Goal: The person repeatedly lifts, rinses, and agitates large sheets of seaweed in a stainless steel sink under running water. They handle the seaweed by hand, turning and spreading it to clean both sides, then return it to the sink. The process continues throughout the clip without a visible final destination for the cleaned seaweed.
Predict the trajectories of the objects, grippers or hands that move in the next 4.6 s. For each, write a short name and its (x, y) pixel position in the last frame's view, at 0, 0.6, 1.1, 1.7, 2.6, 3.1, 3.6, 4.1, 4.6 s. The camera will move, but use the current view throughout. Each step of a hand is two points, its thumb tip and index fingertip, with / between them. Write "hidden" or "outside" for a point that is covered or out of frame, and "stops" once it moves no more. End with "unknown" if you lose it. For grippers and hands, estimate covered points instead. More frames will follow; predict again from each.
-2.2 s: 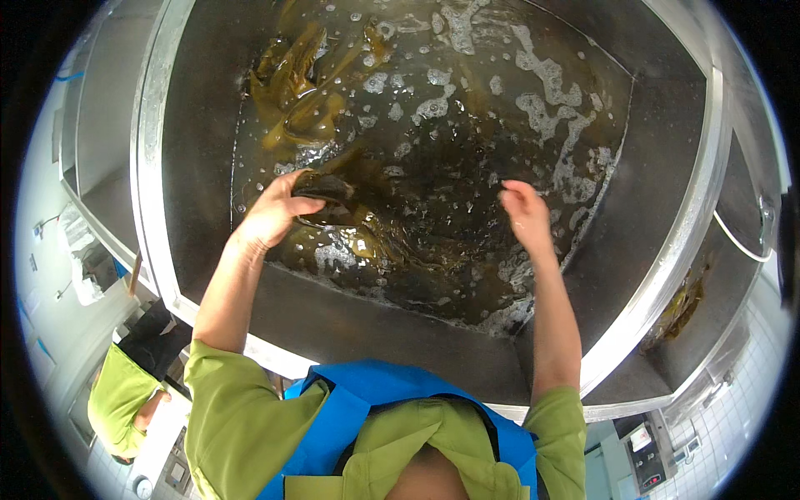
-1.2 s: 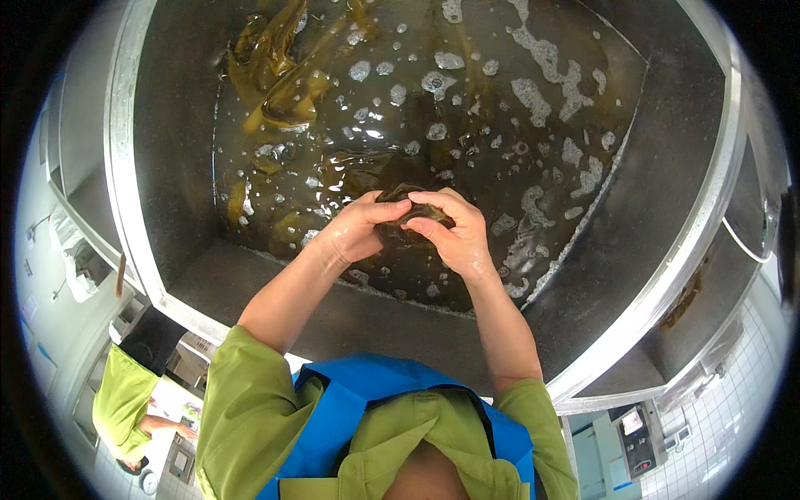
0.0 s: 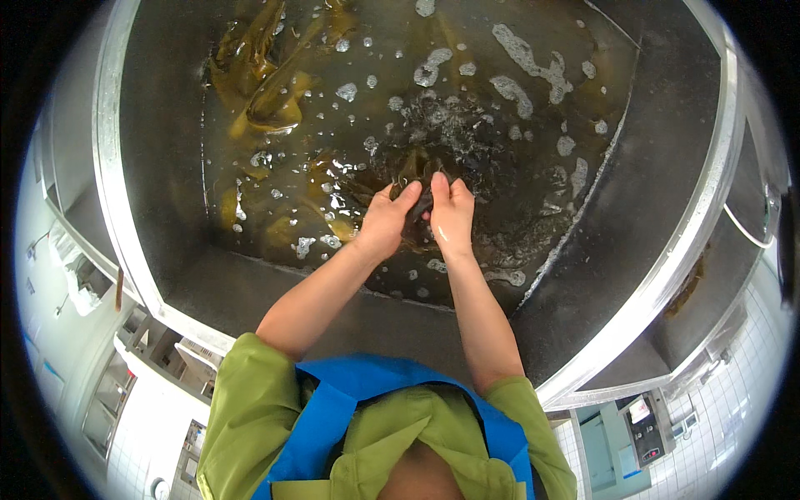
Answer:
olive-brown seaweed sheet: (420, 185) (417, 186) (418, 206) (433, 211) (440, 192) (422, 197) (404, 192) (423, 202) (435, 199)
left hand: (417, 185)/(425, 182) (409, 233)/(430, 221) (429, 236)/(418, 234) (415, 222)/(412, 216) (452, 220)/(447, 225) (360, 167)/(377, 165) (402, 207)/(406, 195) (405, 181)/(412, 191) (435, 202)/(436, 198)
right hand: (435, 174)/(434, 197) (433, 202)/(436, 215) (450, 207)/(442, 212) (484, 213)/(468, 213) (474, 228)/(465, 220) (487, 245)/(485, 244) (422, 174)/(439, 163) (453, 187)/(442, 187) (459, 191)/(448, 192)

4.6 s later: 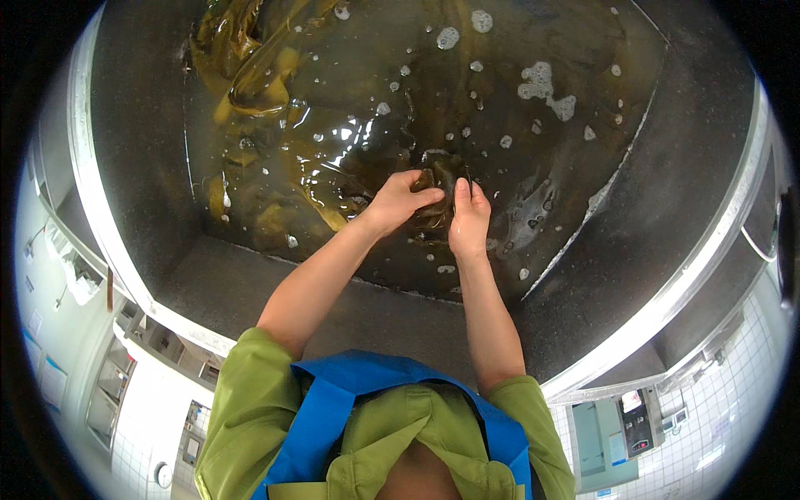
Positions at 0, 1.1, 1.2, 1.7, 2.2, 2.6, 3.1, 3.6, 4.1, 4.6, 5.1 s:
olive-brown seaweed sheet: (438, 187) (440, 188) (439, 186) (449, 189) (453, 178) (458, 200) (466, 202) (472, 207) (466, 209) (467, 193) (488, 203)
left hand: (438, 192)/(439, 186) (443, 164)/(440, 166) (434, 152)/(436, 156) (441, 182)/(444, 180) (441, 172)/(427, 161) (456, 176)/(448, 169) (464, 206)/(455, 208) (472, 200)/(460, 210) (470, 202)/(467, 202) (430, 148)/(421, 156) (430, 240)/(417, 221)
right hand: (464, 180)/(452, 181) (454, 179)/(448, 185) (458, 181)/(452, 189) (460, 190)/(457, 185) (447, 178)/(458, 191) (467, 188)/(468, 184) (492, 196)/(482, 204) (491, 196)/(481, 198) (498, 194)/(480, 184) (499, 180)/(497, 190) (543, 164)/(527, 164)

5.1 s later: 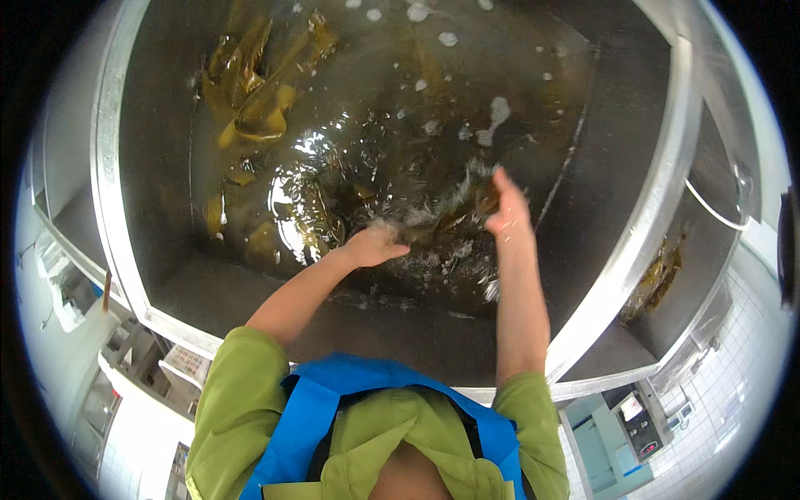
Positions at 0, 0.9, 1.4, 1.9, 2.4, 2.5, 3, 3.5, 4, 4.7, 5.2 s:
olive-brown seaweed sheet: (452, 212) (464, 213) (538, 133) (497, 168) (441, 187) (499, 183) (406, 311) (383, 426) (399, 410) (412, 478) outside
left hand: (405, 249)/(392, 236) (357, 258)/(357, 248) (418, 97)/(413, 110) (478, 217)/(455, 223) (421, 196)/(426, 181) (471, 178)/(486, 170) (335, 361)/(344, 344) (335, 410)/(324, 387) (309, 448)/(353, 434) outside/(444, 493) outside
right hand: (496, 172)/(483, 176) (429, 246)/(434, 251) (620, 92)/(591, 86) (509, 199)/(496, 195) (468, 176)/(457, 170) (552, 173)/(537, 159) (529, 230)/(515, 220) (402, 450)/(375, 438) (473, 388)/(471, 373) outside/(420, 477) outside

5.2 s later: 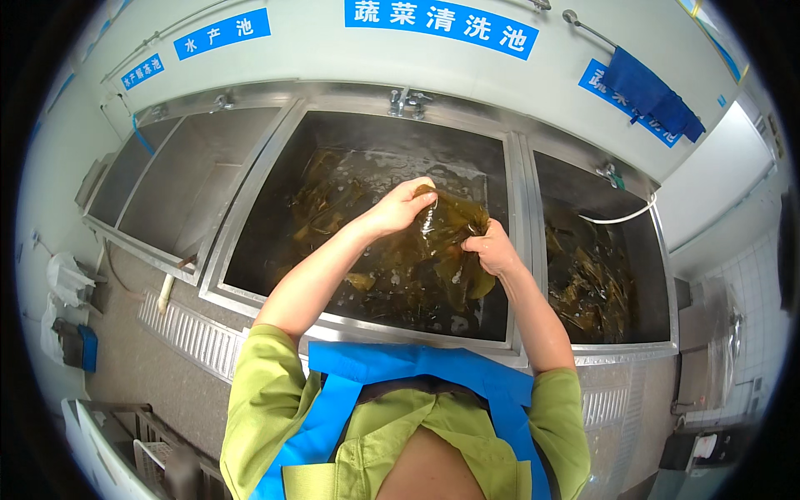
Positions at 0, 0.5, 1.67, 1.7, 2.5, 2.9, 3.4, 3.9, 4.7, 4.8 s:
olive-brown seaweed sheet: (450, 237) (437, 264) (466, 259) (460, 264) (451, 264) (450, 240) (408, 279) (429, 253) (430, 243) (436, 245)
left hand: (435, 200)/(434, 203) (450, 221)/(453, 226) (474, 267)/(470, 263) (470, 265)/(466, 261) (429, 260)/(432, 259) (442, 239)/(444, 222) (451, 240)/(442, 248) (441, 217)/(441, 220) (415, 255)/(414, 248) (423, 253)/(424, 248)
right hand: (463, 241)/(454, 222) (460, 220)/(450, 223) (493, 233)/(485, 231) (489, 234)/(483, 234) (490, 235)/(485, 233) (471, 225)/(471, 217) (429, 246)/(415, 246) (462, 229)/(436, 232) (427, 240)/(429, 257) (433, 237)/(438, 251)

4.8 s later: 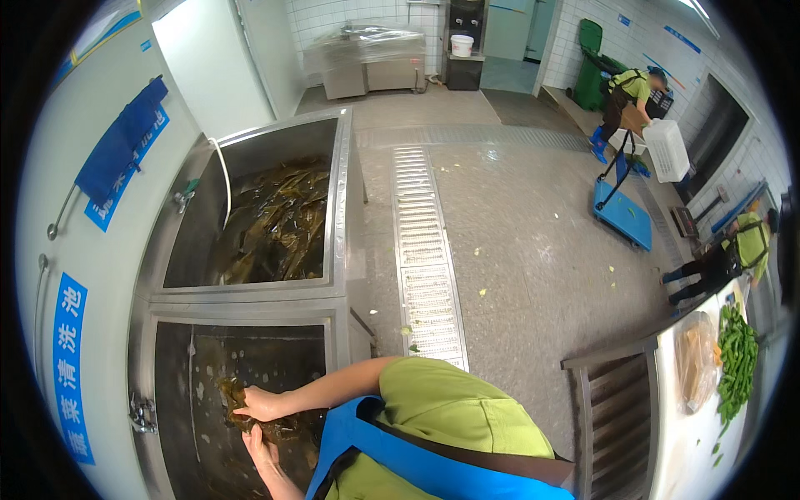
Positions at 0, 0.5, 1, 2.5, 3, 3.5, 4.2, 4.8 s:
olive-brown seaweed sheet: (244, 410) (248, 425) (271, 432) (328, 388) (294, 399) (321, 394) (277, 391) (280, 375)
left hand: (253, 423)/(251, 418) (247, 431)/(242, 419) (279, 458)/(284, 462) (318, 428)/(319, 427) (275, 394)/(276, 397) (317, 413)/(318, 414) (270, 426)/(266, 429) (280, 416)/(281, 418)
right hand: (237, 415)/(249, 406) (234, 425)/(241, 420) (248, 418)/(249, 413) (307, 373)/(308, 373) (276, 388)/(283, 392) (310, 379)/(314, 375) (267, 362)/(283, 355) (255, 366)/(260, 363)

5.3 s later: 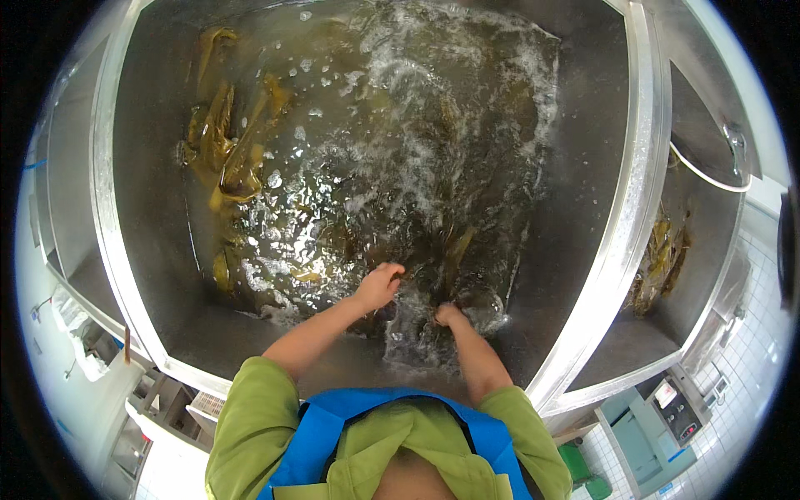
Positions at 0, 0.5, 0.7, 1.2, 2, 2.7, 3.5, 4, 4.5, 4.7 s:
olive-brown seaweed sheet: (455, 250) (472, 106) (453, 207) (492, 81) (462, 304) (406, 422) (483, 467) (499, 455) (505, 453) (487, 445)
left hand: (397, 276)/(399, 270) (371, 225)/(375, 224) (368, 267)/(370, 269) (389, 234)/(388, 222) (436, 293)/(439, 249) (372, 426)/(408, 395) (477, 483)/(493, 467) (500, 462)/(510, 444) (493, 449)/(502, 432) (479, 445)/(487, 429)
right hand: (436, 302)/(443, 304) (477, 177)/(501, 165) (443, 311)/(453, 301) (535, 109)/(534, 99) (465, 356)/(445, 348) (478, 442)/(444, 388) (527, 461)/(500, 461) (538, 456)/(519, 457) (540, 467)/(520, 463) (528, 449)/(518, 444)

